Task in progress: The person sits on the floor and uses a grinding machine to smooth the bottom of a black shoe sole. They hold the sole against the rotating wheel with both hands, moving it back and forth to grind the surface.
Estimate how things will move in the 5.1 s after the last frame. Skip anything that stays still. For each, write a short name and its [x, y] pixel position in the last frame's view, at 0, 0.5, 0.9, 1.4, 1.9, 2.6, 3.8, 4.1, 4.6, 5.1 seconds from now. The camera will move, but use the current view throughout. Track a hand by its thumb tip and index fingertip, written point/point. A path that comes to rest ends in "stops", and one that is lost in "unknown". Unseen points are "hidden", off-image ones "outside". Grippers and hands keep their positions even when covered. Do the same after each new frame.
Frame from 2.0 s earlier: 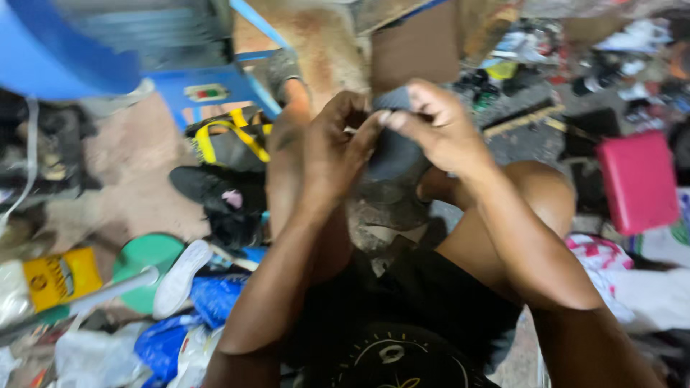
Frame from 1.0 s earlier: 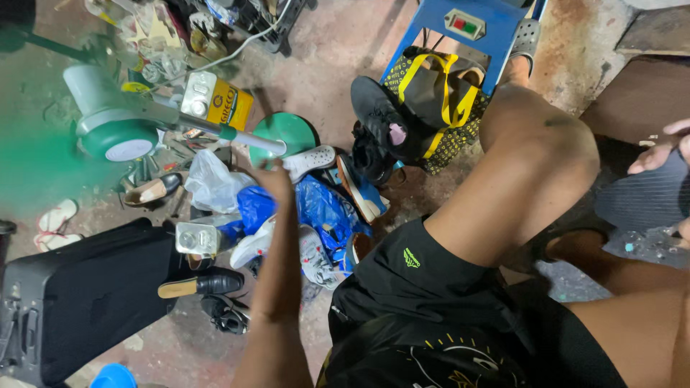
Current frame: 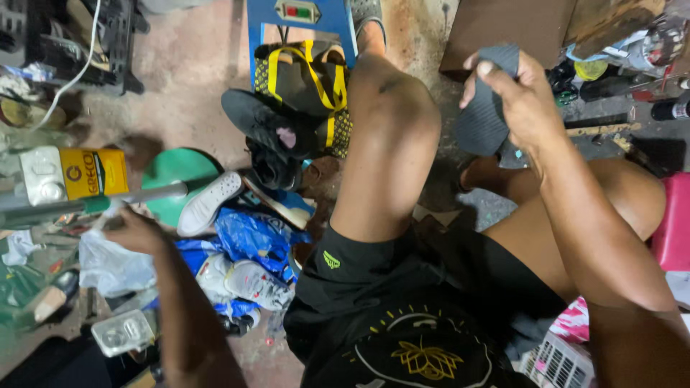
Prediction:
black ribbed shoe sole: [485, 102] [469, 86] [492, 79] [487, 83] [525, 34] outside outside outside outside outside
left hand: [105, 189]/[98, 206] [315, 31]/[300, 14] outside [327, 10]/[318, 8] outside outside outside outside outside outside
right hand: [480, 70]/[471, 70] [474, 64]/[456, 58] [510, 49]/[484, 52] [503, 52]/[475, 56] outside/[530, 1] outside outside outside outside outside

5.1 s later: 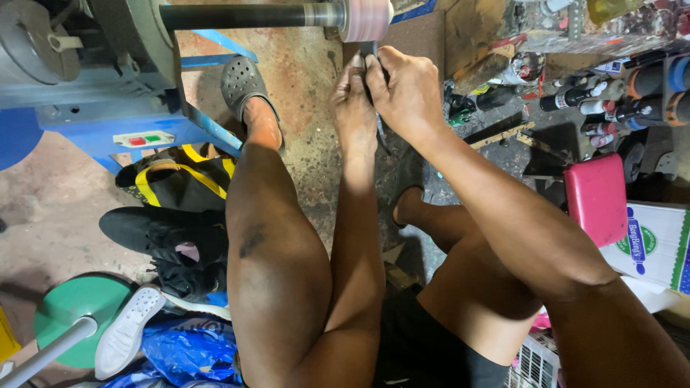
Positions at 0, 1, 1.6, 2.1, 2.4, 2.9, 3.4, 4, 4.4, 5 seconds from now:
black ribbed shoe sole: [371, 86] [370, 88] [377, 88] [384, 98] [379, 91] [375, 77] [399, 90] [415, 91] [415, 120] [406, 129]
left hand: [356, 63]/[362, 51] [354, 66]/[361, 52] [362, 64]/[375, 58] [368, 76]/[366, 59] [363, 74]/[363, 59] [362, 67]/[365, 53] [388, 85]/[384, 73] [400, 85]/[399, 85] [366, 74]/[374, 85] [377, 82]/[364, 90]
right hand: [370, 62]/[378, 66] [370, 61]/[386, 76] [378, 65]/[382, 71] [389, 78]/[384, 77] [379, 77]/[381, 77] [377, 71]/[386, 73] [407, 80]/[412, 82] [425, 89]/[416, 80] [416, 95]/[413, 100] [398, 93]/[399, 105]

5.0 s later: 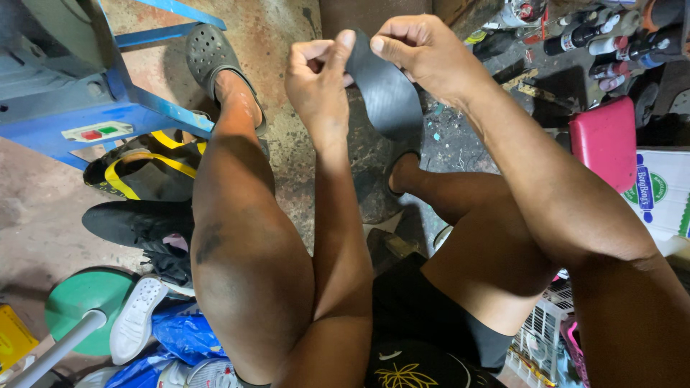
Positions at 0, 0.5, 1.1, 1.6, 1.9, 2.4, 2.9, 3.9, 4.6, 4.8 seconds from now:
black ribbed shoe sole: [386, 88] [349, 58] [335, 29] [328, 12] [325, 12] [328, 12] [323, 14] [327, 7] [334, 8] [336, 11]
left hand: [347, 35]/[334, 46] [320, 45]/[333, 48] [315, 34]/[337, 26] [314, 20]/[336, 8] [315, 15]/[337, 6] [319, 15]/[334, 5] [312, 22]/[322, 8] [317, 7]/outside [326, 8]/outside [327, 15]/[344, 7]
right hand: [371, 46]/[375, 60] [368, 71]/[367, 71] [338, 36]/[349, 35] [324, 7]/[329, 11] [323, 4]/[329, 7] [325, 2]/[336, 12] [332, 26]/[333, 26] [329, 7]/[342, 18] [337, 10]/[344, 19] [343, 25]/[343, 24]

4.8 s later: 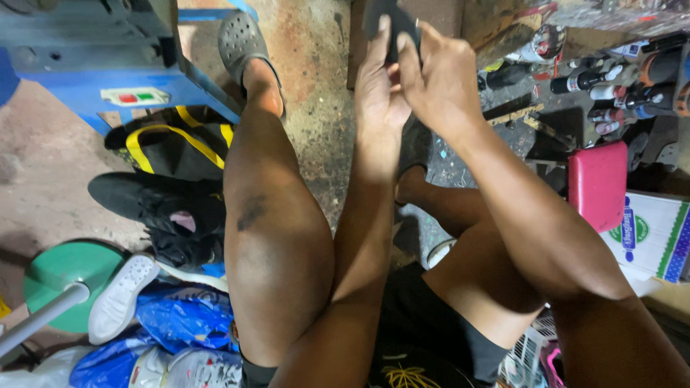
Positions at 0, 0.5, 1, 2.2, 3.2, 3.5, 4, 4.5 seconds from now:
black ribbed shoe sole: [392, 26] [393, 32] [392, 28] [407, 50] [391, 35] [396, 40] [405, 45] [399, 47]
left hand: [379, 27]/[394, 22] [376, 31]/[392, 25] [366, 8]/outside [383, 35]/[400, 25] [367, 23]/[380, 11] [375, 26]/[390, 16] [381, 31]/[397, 29] [385, 46]/[395, 44]
right hand: [404, 40]/[402, 39] [394, 44]/[398, 44] [384, 20]/[403, 10] [404, 59]/[411, 60] [395, 31]/[404, 18] [393, 34]/[406, 23] [404, 46]/[405, 40] [417, 67]/[415, 55]

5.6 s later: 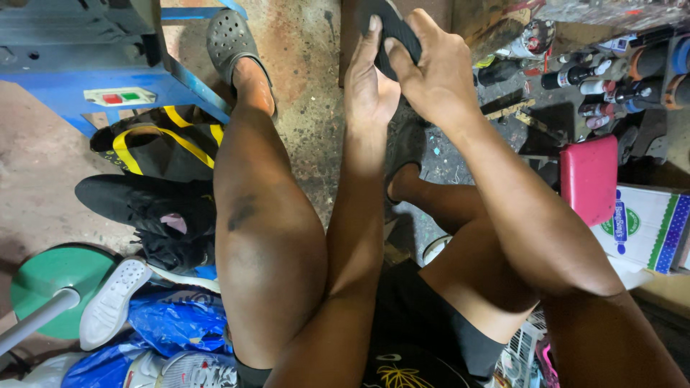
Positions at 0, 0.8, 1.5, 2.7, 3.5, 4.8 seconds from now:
black ribbed shoe sole: [392, 36] [392, 31] [397, 39] [401, 44] [385, 41] [395, 55]
left hand: [367, 29]/[381, 15] [364, 17]/[381, 9] [369, 22]/[386, 12] [374, 16]/[389, 10] [362, 3]/[373, 6] [373, 24]/[392, 18]
right hand: [391, 40]/[407, 37] [391, 26]/[391, 7] [396, 38]/[394, 5] [397, 42]/[399, 8] [392, 29]/[395, 17] [400, 51]/[406, 33]

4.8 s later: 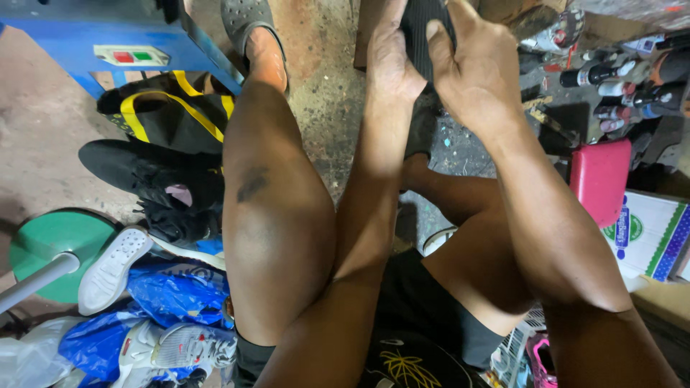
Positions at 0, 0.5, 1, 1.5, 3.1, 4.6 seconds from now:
black ribbed shoe sole: [425, 32] [418, 28] [424, 39] [430, 50] stops
right hand: [435, 26]/[443, 7] [432, 11]/outside [438, 28]/[440, 14] [431, 40]/[438, 11] [432, 56]/[438, 26] [432, 32]/[442, 11]

